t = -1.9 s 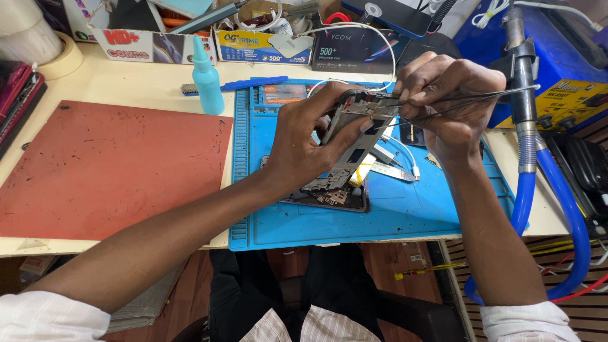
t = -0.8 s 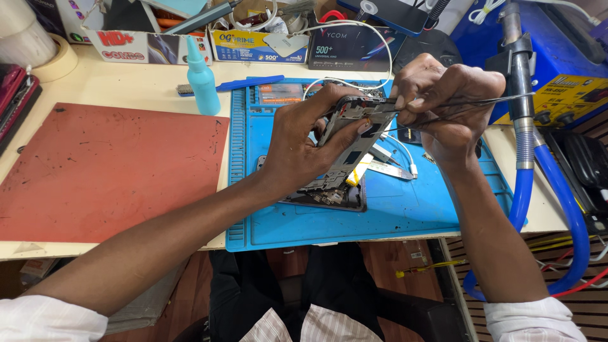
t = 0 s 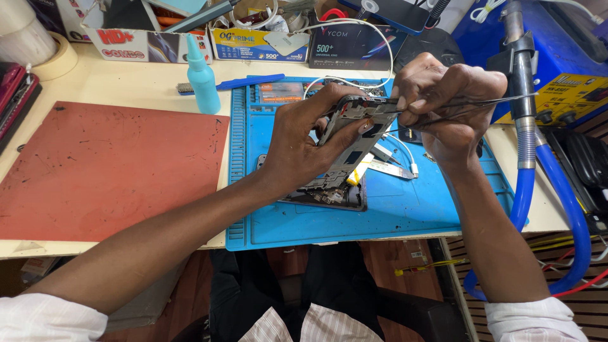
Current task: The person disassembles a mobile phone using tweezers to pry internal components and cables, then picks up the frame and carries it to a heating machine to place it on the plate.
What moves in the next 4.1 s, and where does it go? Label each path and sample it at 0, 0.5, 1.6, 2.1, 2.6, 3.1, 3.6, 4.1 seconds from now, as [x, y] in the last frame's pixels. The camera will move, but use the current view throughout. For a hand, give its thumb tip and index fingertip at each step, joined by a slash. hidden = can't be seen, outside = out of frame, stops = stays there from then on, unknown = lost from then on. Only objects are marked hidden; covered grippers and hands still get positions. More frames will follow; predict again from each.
phone frame with screen: [351, 143] [352, 142] [350, 136] [335, 133] [336, 143] [331, 145] stops
black tweezers: [464, 105] [465, 108] [458, 100] [439, 101] [422, 104] [403, 119] [407, 126] [410, 131]
left hand: [367, 127]/[363, 100] [369, 127]/[365, 98] [363, 117]/[357, 107] [351, 98]/[343, 90] [356, 103]/[345, 96] [347, 97]/[338, 97] [345, 101]/[343, 100] [342, 94]/[344, 101]
right hand: [415, 119]/[427, 110] [414, 121]/[427, 112] [396, 115]/[421, 104] [388, 77]/[400, 70] [376, 66]/[369, 54] [351, 100]/[355, 88] [353, 106]/[356, 93] [351, 107]/[357, 92]

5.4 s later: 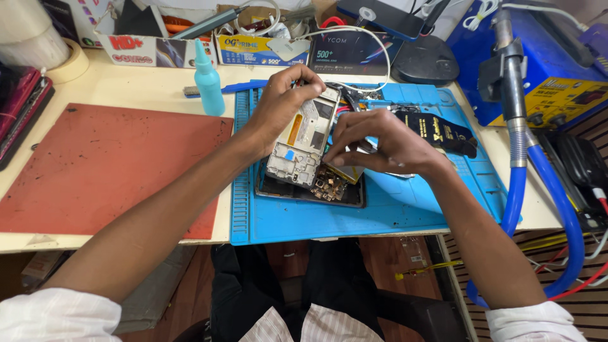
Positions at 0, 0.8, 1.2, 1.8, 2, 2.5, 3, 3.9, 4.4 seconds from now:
phone frame with screen: [304, 135] [320, 143] [328, 142] [335, 58] [271, 36] outside outside [52, 107] [257, 48]
black tweezers: [353, 106] [404, 105] [399, 106] [419, 91] [406, 78] outside outside [150, 71] [388, 61]
left hand: [319, 89]/[322, 91] [336, 116]/[336, 87] [345, 110]/[347, 86] [266, 42]/[326, 10] outside outside outside [139, 119]/[90, 74] [305, 73]/[294, 40]
right hand: [337, 168]/[329, 159] [369, 90]/[366, 88] [367, 98]/[361, 87] [382, 75]/[374, 66] [349, 51]/[351, 55] outside outside [95, 37]/[132, 51] [347, 78]/[364, 58]

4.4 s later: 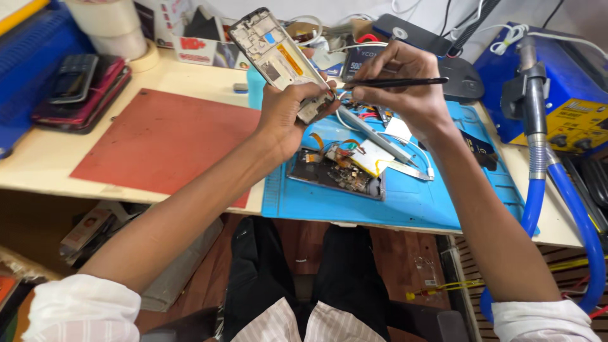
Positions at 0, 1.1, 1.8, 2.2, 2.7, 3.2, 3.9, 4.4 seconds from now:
phone frame with screen: [282, 64] [314, 77] [340, 80] [350, 79] [327, 76] [326, 79] [308, 77] [314, 71]
black tweezers: [394, 83] [391, 111] [387, 109] [384, 116] [394, 109] [394, 114] [397, 114] [324, 125]
left hand: [321, 89]/[315, 60] [336, 102]/[338, 84] [340, 116]/[333, 78] [347, 120]/[345, 79] [340, 106]/[333, 72] [339, 109]/[330, 74] [326, 95]/[314, 66] [324, 90]/[317, 73]
right hand: [357, 95]/[374, 79] [356, 110]/[369, 108] [357, 124]/[368, 120] [361, 131]/[368, 125] [362, 119]/[376, 113] [362, 123]/[374, 117] [360, 128]/[372, 123] [295, 157]/[296, 143]

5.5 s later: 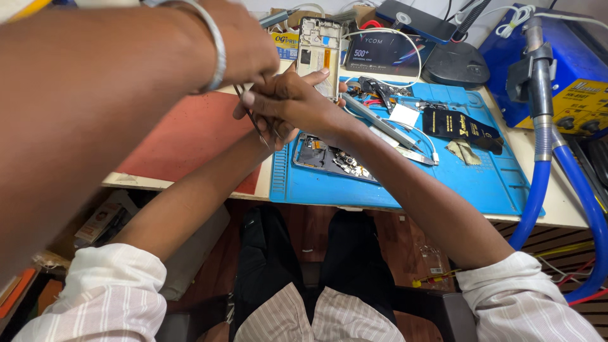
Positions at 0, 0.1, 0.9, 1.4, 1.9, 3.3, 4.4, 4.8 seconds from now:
phone frame with screen: [319, 57] [322, 56] [333, 68] [340, 86] [339, 100] [341, 97] [337, 101] [339, 102]
left hand: [315, 74]/[332, 67] [314, 74]/[329, 62] [311, 55]/[348, 65] [313, 50]/[358, 67] [317, 58]/[361, 76] [316, 62]/[357, 70] [312, 58]/[360, 74] [313, 57]/[360, 73]
right hand: [244, 93]/[248, 107] [247, 99]/[247, 117] [363, 59]/[360, 65] [358, 73]/[361, 89] [359, 83]/[355, 91] [348, 97]/[353, 82] [349, 85]/[350, 90] [350, 86]/[350, 91]

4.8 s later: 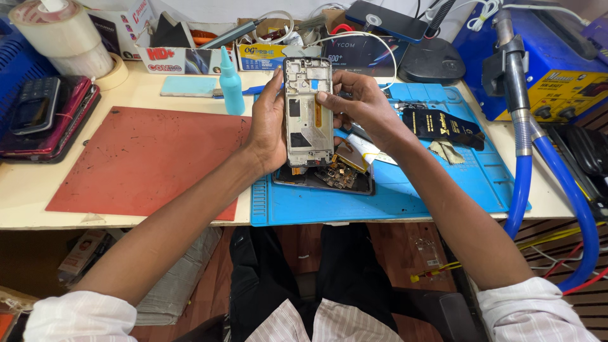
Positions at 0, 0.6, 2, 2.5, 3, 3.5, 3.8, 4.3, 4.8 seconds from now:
phone frame with screen: [309, 112] [309, 111] [315, 15] outside hidden hidden hidden outside outside
left hand: [276, 69]/[328, 80] [271, 67]/[328, 78] outside outside unknown
right hand: [318, 95]/[320, 99] [318, 95]/[319, 98] outside outside unknown

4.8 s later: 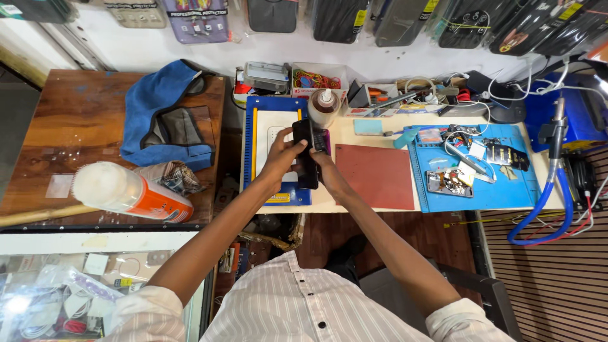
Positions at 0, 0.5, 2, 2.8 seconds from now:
phone frame with screen: [305, 153] [300, 152] [285, 153] [284, 151]
left hand: [304, 142]/[295, 130] [307, 153]/[298, 139] [273, 162]/[275, 147] [274, 165]/[273, 150]
right hand: [313, 149]/[301, 154] [303, 165]/[299, 161] [293, 169]/[294, 152] [291, 166]/[296, 153]

